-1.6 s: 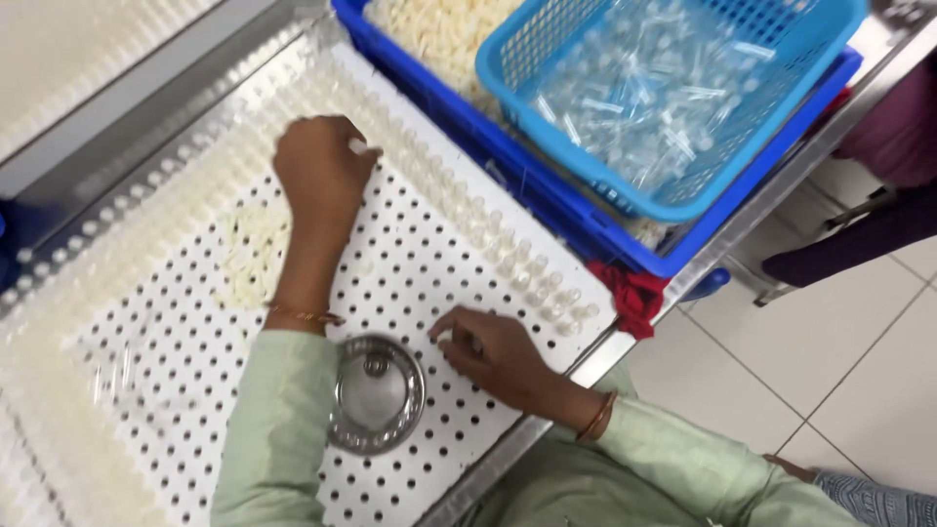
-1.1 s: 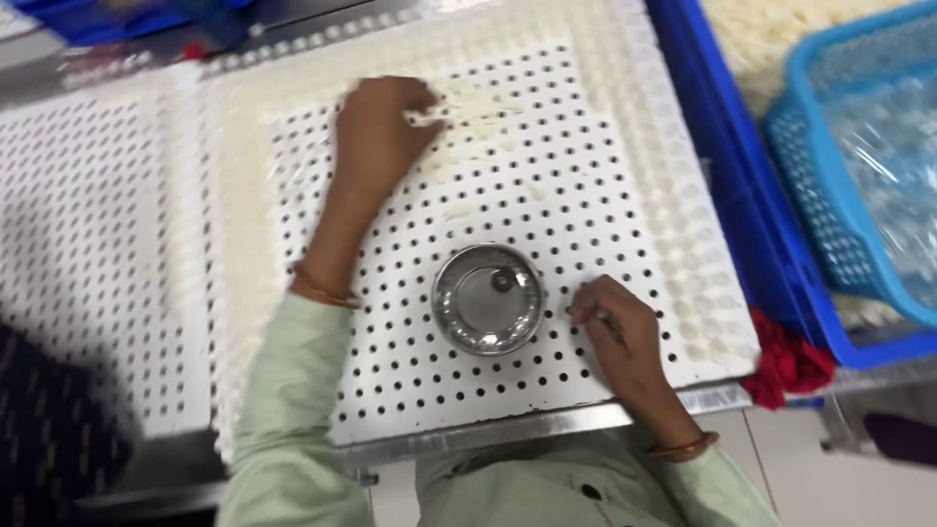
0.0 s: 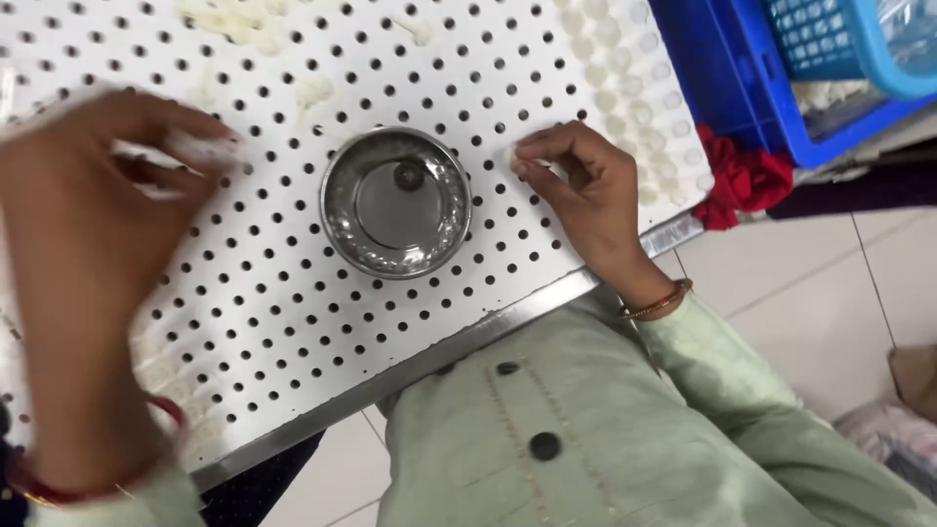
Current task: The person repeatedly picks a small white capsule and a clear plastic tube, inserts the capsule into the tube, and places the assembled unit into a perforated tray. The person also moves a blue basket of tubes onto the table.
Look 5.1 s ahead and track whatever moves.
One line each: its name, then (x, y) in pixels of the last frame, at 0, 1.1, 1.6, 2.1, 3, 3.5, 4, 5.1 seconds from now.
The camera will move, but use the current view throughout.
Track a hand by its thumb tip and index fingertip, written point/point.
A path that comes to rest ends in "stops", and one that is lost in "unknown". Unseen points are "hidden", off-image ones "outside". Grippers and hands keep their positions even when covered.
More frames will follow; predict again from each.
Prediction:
clear plastic tube: (202, 149) (402, 213) outside hidden hidden hidden hidden hidden
small white capsule: (514, 158) (443, 204) outside hidden hidden hidden hidden hidden
bunch of white capsules: hidden hidden hidden hidden outside outside (551, 101) (565, 198)
clear plastic tube: hidden hidden hidden hidden outside (47, 150) (396, 242) (449, 160)
left hand: (223, 166)/(217, 132) (409, 223)/(397, 206) outside (62, 106)/(26, 68) outside (34, 146)/outside (413, 246)/(403, 225) (469, 155)/(464, 137)
right hand: (521, 171)/(524, 154) (457, 213)/(460, 203) (553, 149)/(542, 111) (357, 50)/outside outside outside (542, 43)/(544, 57) (528, 180)/(532, 181)

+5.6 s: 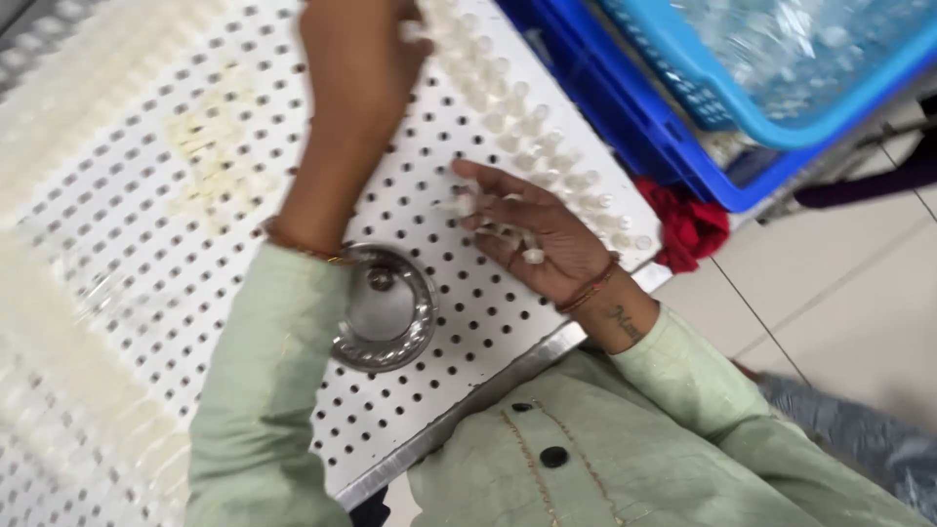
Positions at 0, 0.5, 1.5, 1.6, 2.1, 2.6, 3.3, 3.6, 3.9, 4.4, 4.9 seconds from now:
bunch of white capsules: (512, 239) (490, 235) (494, 245) (503, 252) (503, 283) (471, 282) (497, 265) (522, 243) (496, 253) (511, 262) (519, 278)
clear plastic tube: hidden hidden (80, 311) (78, 324) (374, 336) (362, 319) (384, 234) hidden hidden hidden hidden
small white capsule: hidden hidden (470, 208) (474, 208) (462, 247) (413, 305) (426, 222) hidden hidden hidden hidden
clear plastic tube: hidden hidden hidden hidden hidden hidden hidden hidden hidden (156, 337) (312, 330)
left hand: (426, 47)/(411, 21) (403, 56)/(395, 46) (106, 310)/(78, 298) (98, 319)/(76, 313) (378, 349)/(378, 327) (337, 316)/(338, 307) (401, 235)/(385, 214) (411, 55)/(405, 36) (390, 100)/(386, 75) (187, 343)/(167, 315) (352, 363)/(372, 328)
right hand: (485, 211)/(455, 180) (472, 202)/(441, 185) (485, 191)/(471, 193) (488, 207)/(471, 190) (483, 253)/(493, 260) (435, 306)/(432, 298) (468, 222)/(458, 222) (501, 194)/(466, 184) (480, 220)/(446, 183) (507, 220)/(492, 237) (507, 243)/(503, 256)

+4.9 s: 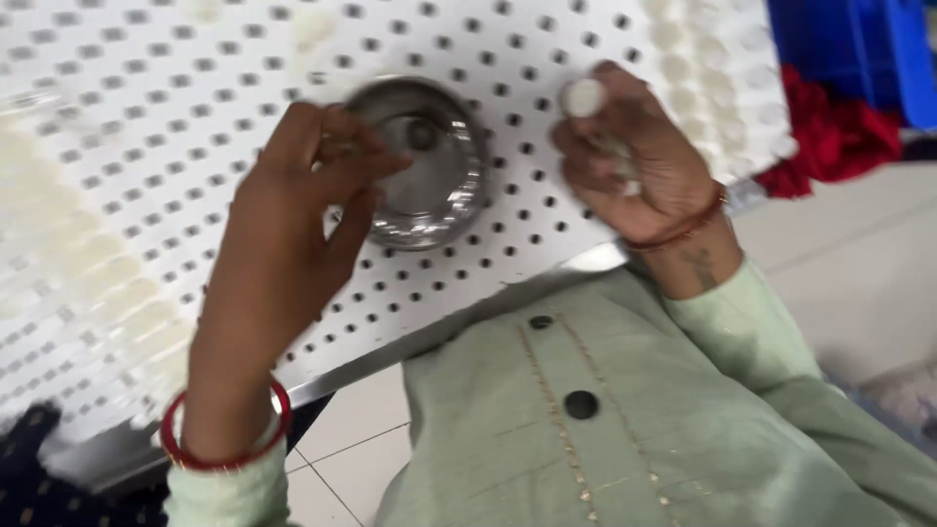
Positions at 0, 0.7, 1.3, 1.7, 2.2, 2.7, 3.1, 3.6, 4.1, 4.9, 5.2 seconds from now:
bunch of white capsules: (618, 158) (591, 180) (595, 170) (598, 163) (653, 135) (655, 139) (598, 140) (634, 118) (564, 211) (642, 159) (644, 169)
clear plastic tube: (344, 151) (430, 203) (436, 203) (441, 175) outside hidden hidden hidden hidden hidden hidden
small white capsule: (583, 98) (504, 202) (494, 208) (493, 169) outside hidden hidden hidden hidden hidden hidden
clear plastic tube: hidden hidden hidden hidden hidden hidden outside (441, 170) (446, 186) outside hidden
small white capsule: hidden hidden hidden hidden hidden hidden (562, 96) (566, 125) (502, 191) hidden hidden
left hand: (386, 209)/(424, 170) (438, 210)/(430, 171) (448, 197)/(445, 172) (460, 170)/(448, 144) outside (57, 39)/(51, 9) (55, 104)/outside (436, 188)/(450, 159) (447, 196)/(440, 163) outside outside
right hand: (622, 105)/(608, 123) (528, 202)/(529, 192) (526, 185)/(527, 187) (529, 175)/(532, 172) (684, 109)/(651, 65) (659, 67)/(645, 56) (583, 123)/(558, 74) (580, 141)/(557, 109) (548, 192)/(512, 162) (630, 123)/(582, 77) (637, 136)/(586, 89)

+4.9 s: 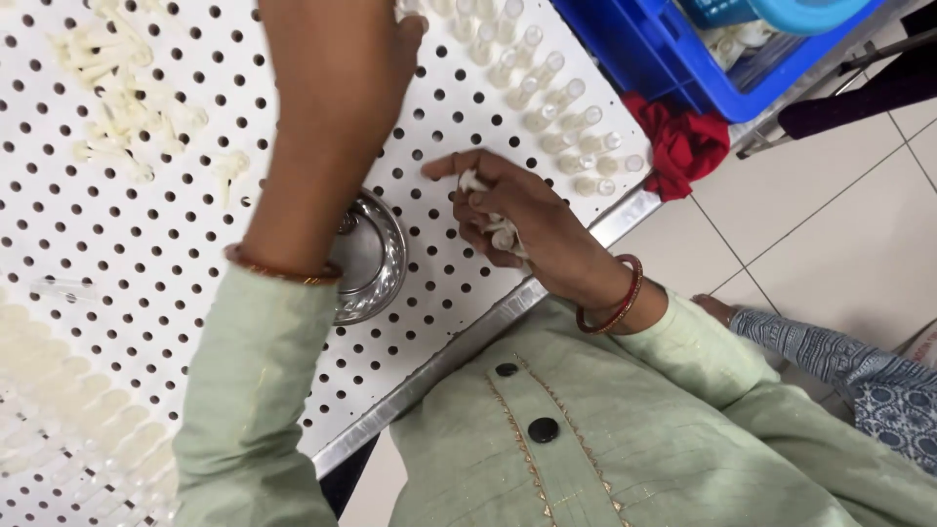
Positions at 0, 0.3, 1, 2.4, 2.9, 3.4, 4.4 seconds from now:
bunch of white capsules: (495, 222) (513, 226) (469, 234) (484, 232) (458, 249) (507, 217) (495, 224)
clear plastic tube: hidden hidden (52, 277) (332, 305) (343, 284) (449, 26) hidden
small white capsule: hidden hidden (408, 212) (405, 251) (381, 267) hidden hidden
left hand: (409, 27)/(389, 12) (366, 43)/(364, 7) (105, 286)/(50, 273) (342, 312)/(321, 301) (359, 286)/(339, 271) (448, 40)/(448, 24) (68, 267)/(26, 244)
right hand: (472, 199)/(428, 172) (495, 202)/(449, 174) (422, 209)/(407, 201) (427, 250)/(437, 246) (399, 261)/(415, 264) (487, 198)/(471, 183) (462, 196)/(446, 187)

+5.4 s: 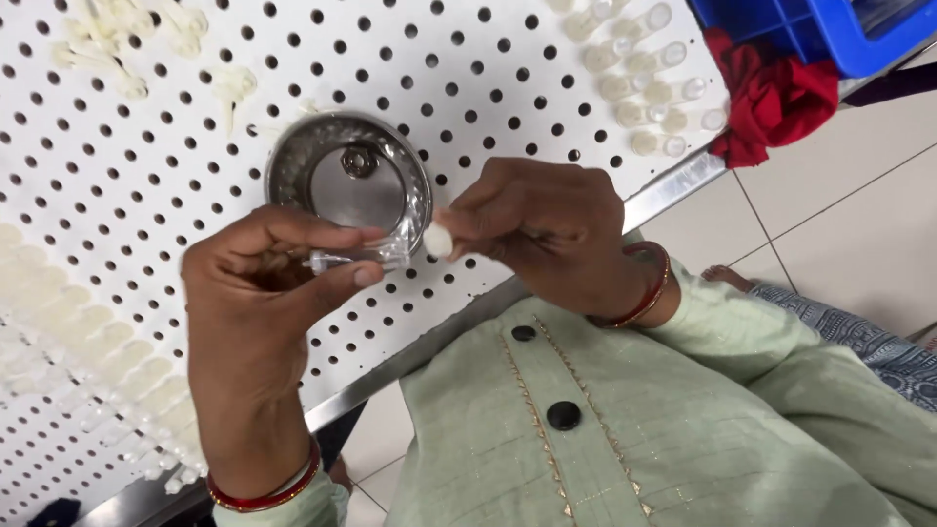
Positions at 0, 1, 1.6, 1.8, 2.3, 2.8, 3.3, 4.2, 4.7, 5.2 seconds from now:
bunch of white capsules: (530, 234) hidden (494, 153) (508, 135) (531, 173) (520, 225) (534, 170) (523, 128) (538, 127) (530, 179)
clear plastic tube: hidden hidden hidden outside (345, 242) (362, 231) (390, 196) hidden hidden hidden
small white capsule: hidden hidden hidden (479, 147) (474, 211) (430, 238) (438, 172) hidden hidden hidden
clear plastic tube: hidden hidden hidden hidden hidden hidden hidden hidden (75, 111) (329, 224)
small white capsule: hidden hidden hidden hidden hidden hidden hidden (507, 130) (498, 140) (468, 190)
left hand: (372, 260)/(350, 229) outside outside (20, 155)/outside (334, 265)/(341, 239) (343, 224)/(345, 210) (410, 196)/(387, 173) outside (141, 125)/(114, 95) (334, 236)/(336, 208)
right hand: (454, 236)/(453, 219) (536, 154)/(510, 120) (483, 165)/(454, 138) (498, 149)/(479, 127) (491, 172)/(486, 189) (458, 237)/(449, 226) (480, 183)/(466, 176) (520, 147)/(486, 114) (513, 156)/(491, 119) (491, 194)/(468, 173)

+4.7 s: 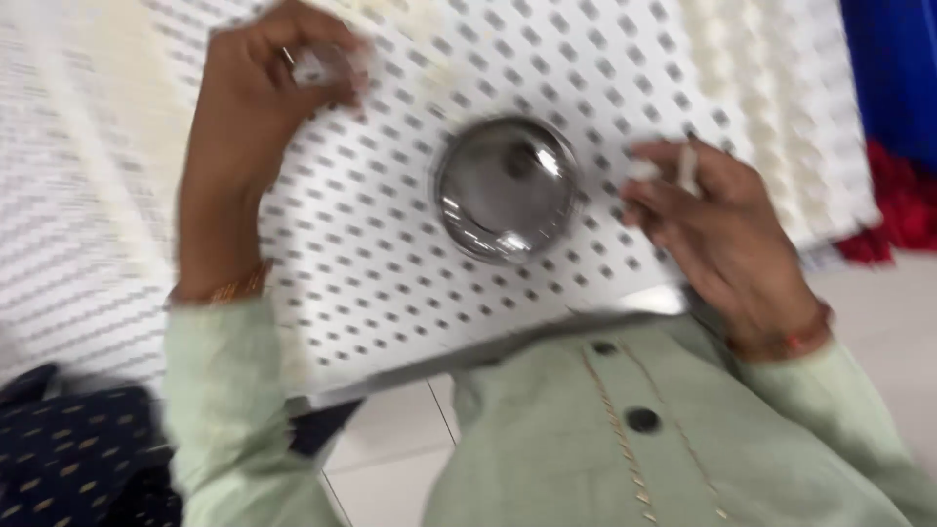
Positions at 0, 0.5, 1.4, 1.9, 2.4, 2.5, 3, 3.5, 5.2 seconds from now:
bunch of white capsules: (685, 168) (675, 209) hidden hidden hidden hidden hidden hidden hidden
clear plastic tube: (322, 64) (489, 204) (679, 144) hidden hidden hidden hidden hidden hidden
small white capsule: (643, 171) (613, 206) (716, 134) hidden hidden hidden hidden hidden hidden
clear plastic tube: hidden hidden hidden hidden hidden hidden (498, 232) (478, 222) hidden
small white capsule: hidden hidden (727, 192) hidden hidden hidden (633, 223) (593, 231) hidden
left hand: (359, 87)/(356, 59) (486, 216)/(501, 191) (687, 156)/(678, 141) (738, 216)/(747, 156) outside/(141, 2) outside (507, 246)/(526, 222) (486, 204)/(501, 178) outside
right hand: (654, 188)/(641, 152) (633, 214)/(618, 191) (704, 190)/(656, 183) (660, 241)/(663, 210) (647, 212)/(656, 180) (642, 212)/(645, 184) (610, 235)/(634, 216) (610, 245)/(623, 236) outside

